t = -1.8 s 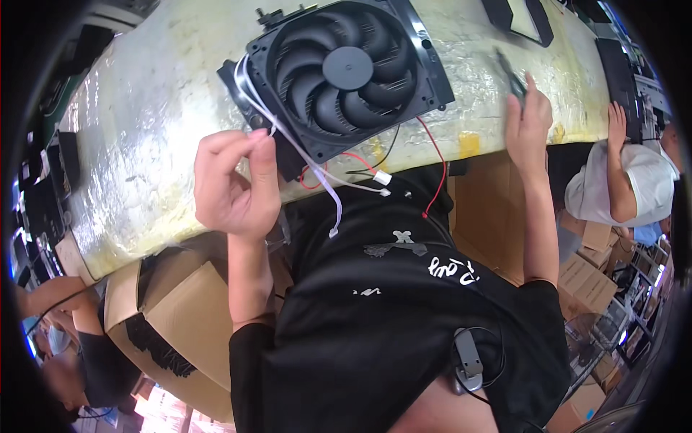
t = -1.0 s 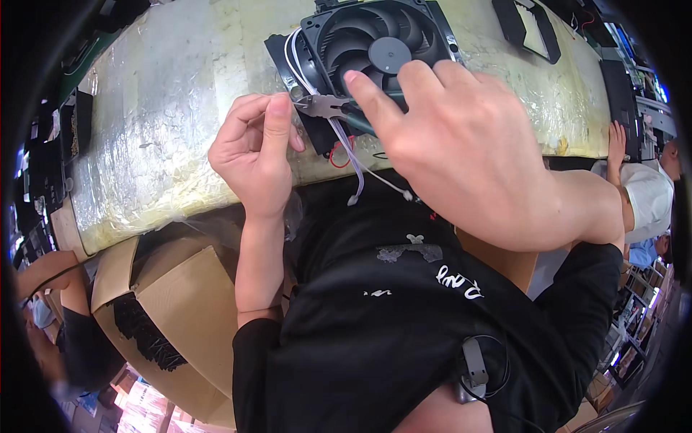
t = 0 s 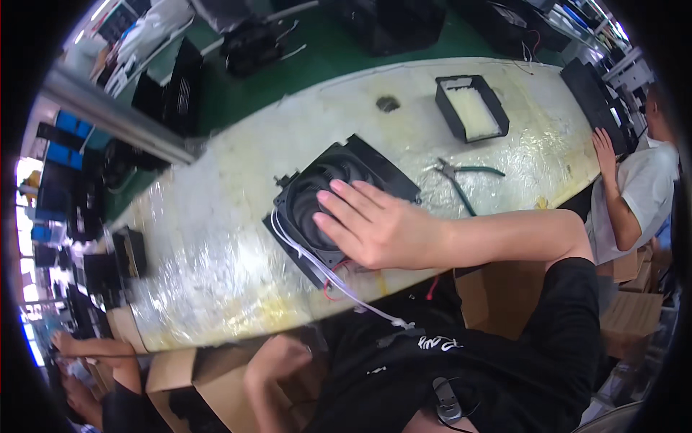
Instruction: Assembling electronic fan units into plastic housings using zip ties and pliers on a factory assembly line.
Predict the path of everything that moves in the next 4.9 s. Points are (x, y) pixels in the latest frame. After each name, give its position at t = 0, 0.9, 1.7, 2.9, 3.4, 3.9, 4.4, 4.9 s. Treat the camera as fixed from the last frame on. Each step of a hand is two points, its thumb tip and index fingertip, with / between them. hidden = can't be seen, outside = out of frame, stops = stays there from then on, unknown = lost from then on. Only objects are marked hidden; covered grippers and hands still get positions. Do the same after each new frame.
black fan unit with heatsink: (341, 206) (518, 189) (496, 262) (428, 229) (416, 220) (366, 197) (385, 209) (384, 187)
black plastic housing: (391, 22) outside (331, 209) (318, 214) (339, 221) (367, 216) (392, 223) (386, 217)
left hand: (306, 360)/(302, 358) outside (254, 202)/(262, 191) (296, 271)/(288, 236) (272, 237)/(289, 217) (247, 186)/(279, 172) (353, 243)/(268, 183) (390, 219)/(400, 121)
right hand: (355, 237)/(328, 211) (563, 237)/(529, 175) (528, 272)/(487, 252) (467, 238)/(438, 216) (448, 232)/(432, 213) (467, 281)/(457, 215) (432, 238)/(440, 218) (451, 234)/(450, 236)

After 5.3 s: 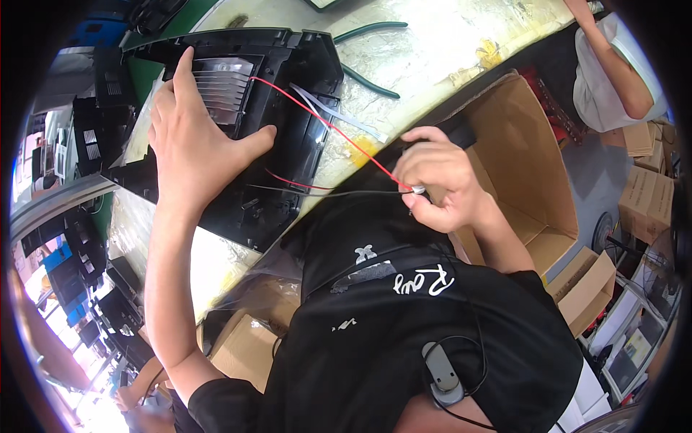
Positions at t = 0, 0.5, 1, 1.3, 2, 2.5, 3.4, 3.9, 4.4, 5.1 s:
black fan unit with heatsink: (222, 103) (206, 136) hidden outside hidden hidden hidden hidden hidden hidden
black plastic housing: (238, 130) (205, 137) hidden outside outside stops
black fan unit with heatsink: hidden (130, 7) (130, 7) (130, 7) outside hidden (193, 185) (209, 172) stops
white zip tie: hidden hidden hidden hidden hidden hidden hidden hidden outside (210, 30)
left hand: (255, 125)/(187, 49) (177, 235)/(206, 182) unknown
right hand: (412, 192)/(414, 191) (239, 22)/(235, 52) unknown

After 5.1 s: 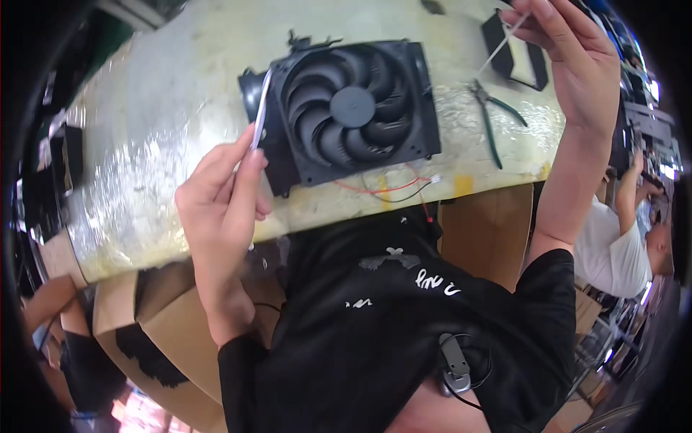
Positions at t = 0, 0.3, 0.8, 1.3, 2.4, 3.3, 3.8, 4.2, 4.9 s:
white zip tie: (504, 41) (287, 96) (262, 111) (265, 135) hidden (279, 132) (278, 143) (285, 141) (300, 164)
left hand: (255, 161)/(255, 129) (253, 157)/(255, 128) (255, 159)/(261, 131) (256, 165)/(265, 136) (252, 148)/(265, 145) (276, 146)/(265, 119) (277, 148)/(263, 117) (284, 146)/(269, 120) (301, 164)/(297, 156)
right hand: (565, 21)/outside (288, 15)/(277, 8) (244, 47)/(252, 47) (253, 93)/(259, 83) (283, 136)/(275, 135) (290, 123)/(267, 112) (281, 136)/(292, 116) (289, 134)/(286, 125) (315, 160)/(317, 150)

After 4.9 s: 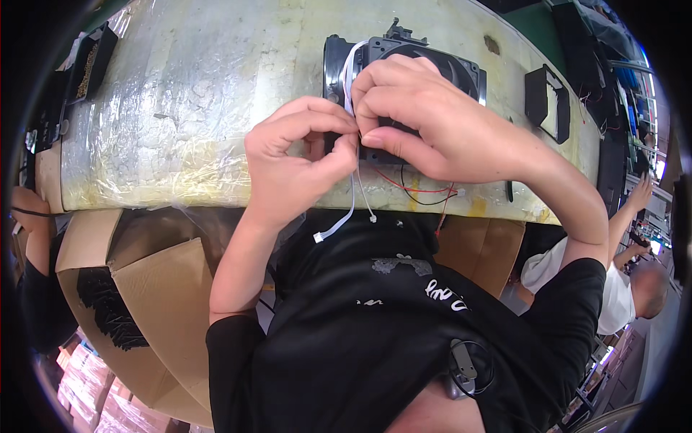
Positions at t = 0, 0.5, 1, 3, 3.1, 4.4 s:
green-handled cutting pliers: (509, 191) (509, 191) (513, 148) (530, 139) stops
black fan unit with heatsink: (409, 97) (409, 97) (409, 97) (428, 89) (435, 85) (516, 185)
black plastic housing: (561, 9) (561, 9) (561, 9) (561, 9) (561, 9) (405, 72)
white zip tie: (358, 139) (329, 124) (343, 123) hidden hidden hidden
left hand: (354, 139)/(356, 130) (330, 132)/(327, 121) (333, 134)/(350, 119) (272, 239)/(268, 230) (281, 267)/(275, 265) (377, 51)/(306, 48)
right hand: (378, 139)/(383, 130) (364, 178)/(371, 172) (506, 162)/(522, 141) (412, 120)/(403, 73) (420, 115)/(413, 69) (550, 173)/(534, 133)

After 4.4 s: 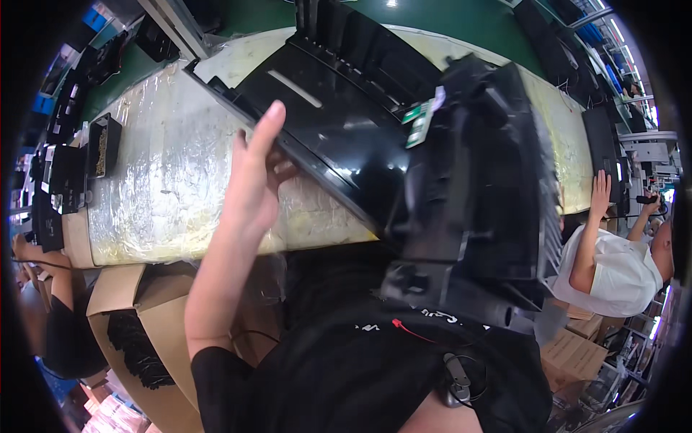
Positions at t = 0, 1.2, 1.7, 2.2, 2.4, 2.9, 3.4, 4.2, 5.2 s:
black fan unit with heatsink: (481, 189) (408, 149) (399, 139) (382, 119) (371, 117) (392, 111) (430, 48) (375, 75) (360, 97)
black plastic housing: (335, 119) (321, 104) (338, 116) (373, 132) (365, 128) (384, 106) (414, 32) (367, 58) (346, 57)
left hand: (295, 113)/(266, 118) (260, 145)/(291, 129) (283, 92)/(290, 96) (261, 76)/(292, 78) (276, 133)/(286, 120) (307, 142)/(332, 126) (337, 74)/(312, 50) (321, 105)/(292, 57) (356, 151)/(315, 48)
right hand: (516, 166)/(484, 131) (451, 172)/(421, 148) (462, 152)/(415, 142) (470, 175)/(426, 168) (509, 227)/(484, 216) (465, 89)/(423, 92) (507, 63)/(454, 62) (445, 119)/(419, 98) outside

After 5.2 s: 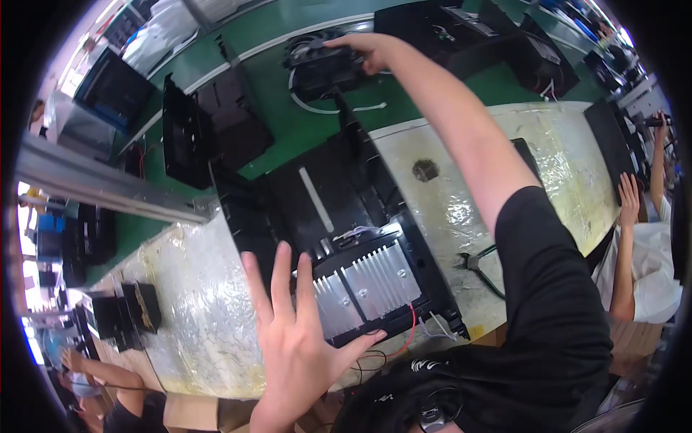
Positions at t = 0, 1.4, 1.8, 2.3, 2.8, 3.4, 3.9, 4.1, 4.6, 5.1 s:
black fan unit with heatsink: (362, 290) (353, 53) (366, 53) (391, 55) (391, 55) (391, 55) (391, 55) (391, 55) hidden hidden
black plastic housing: (335, 244) (346, 79) (419, 88) (419, 88) (419, 88) (419, 88) (419, 88) (419, 88) (419, 88) hidden
black fan unit with heatsink: (324, 65) (643, 100) (630, 166) (482, 317) (367, 306) stops
white zip tie: hidden hidden hidden hidden hidden hidden hidden (509, 145) (513, 217) (350, 314)
left hand: (372, 333)/(301, 258) (350, 72)/(321, 31) (467, 13)/outside (366, 374)/(378, 339) (298, 314)/(299, 292) (299, 317)/(301, 293) (299, 318)/(303, 293) (298, 321)/(303, 296) (298, 342)/(294, 316) (314, 346)/(313, 318)

